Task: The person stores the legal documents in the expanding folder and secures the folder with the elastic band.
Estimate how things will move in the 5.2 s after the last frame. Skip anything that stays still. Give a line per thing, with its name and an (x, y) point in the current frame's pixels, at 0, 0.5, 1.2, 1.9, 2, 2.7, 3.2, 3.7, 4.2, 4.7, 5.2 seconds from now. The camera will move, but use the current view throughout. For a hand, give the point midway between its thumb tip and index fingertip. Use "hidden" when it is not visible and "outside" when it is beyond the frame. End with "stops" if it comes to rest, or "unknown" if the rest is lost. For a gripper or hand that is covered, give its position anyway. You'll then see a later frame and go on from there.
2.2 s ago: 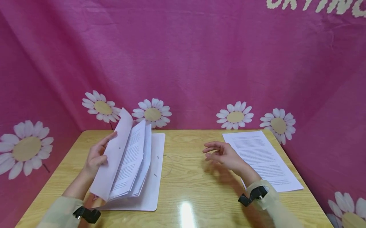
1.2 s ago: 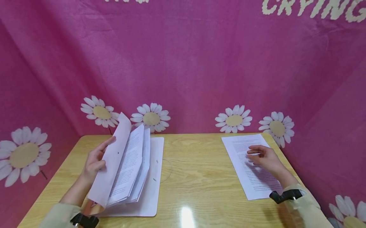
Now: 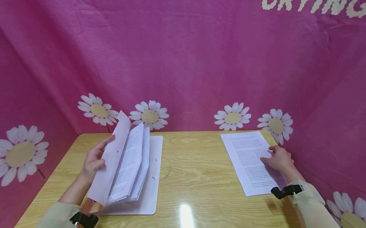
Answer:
stack of printed white documents: (254, 161) (252, 162) (249, 163) (247, 162) (246, 161) (232, 153) (219, 154) (208, 154) (197, 158) (185, 160) (176, 162)
right hand: (265, 153) (265, 157) (262, 153) (260, 147) (259, 146) (249, 138) (235, 137) (226, 137) (214, 139) (204, 139) (195, 141)

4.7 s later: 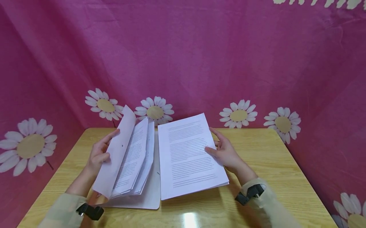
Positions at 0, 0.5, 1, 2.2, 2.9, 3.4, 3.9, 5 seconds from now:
stack of printed white documents: (190, 156) (181, 158) (177, 155) (172, 160) (165, 160) (161, 161) (159, 162) (159, 164)
right hand: (209, 136) (199, 138) (197, 135) (192, 140) (186, 141) (181, 143) (181, 147) (174, 150)

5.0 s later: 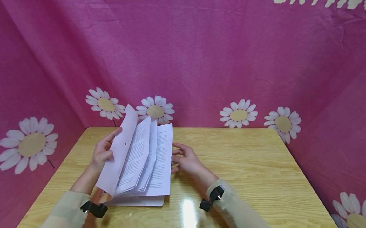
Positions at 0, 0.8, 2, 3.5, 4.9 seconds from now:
peach cartoon expanding folder: (131, 162) (132, 162) (133, 162) (134, 164) (141, 169)
left hand: (124, 140) (124, 140) (124, 138) (126, 141) (148, 147)
right hand: (174, 149) (169, 148) (166, 153) (162, 156) (187, 156)

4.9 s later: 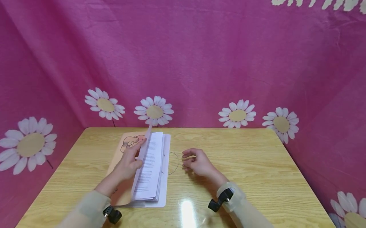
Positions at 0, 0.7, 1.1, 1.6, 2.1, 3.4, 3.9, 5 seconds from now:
thin dark elastic band: (178, 163) (178, 163) (178, 163) (178, 163) (178, 163) (167, 159) (163, 161) (156, 164)
left hand: (147, 147) (158, 151) (162, 153) (169, 161) (164, 157) (147, 165) stops
right hand: (186, 156) (186, 157) (186, 156) (186, 157) (185, 157) (170, 155) (165, 154) (158, 159)

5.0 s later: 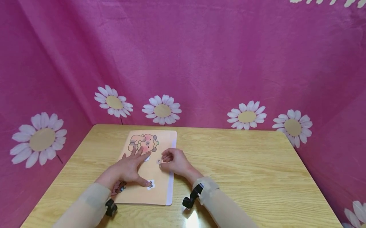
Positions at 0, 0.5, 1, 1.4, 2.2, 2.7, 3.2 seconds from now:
thin dark elastic band: (162, 163) (159, 162) (157, 162) (155, 162) (157, 161) (158, 162) (160, 162)

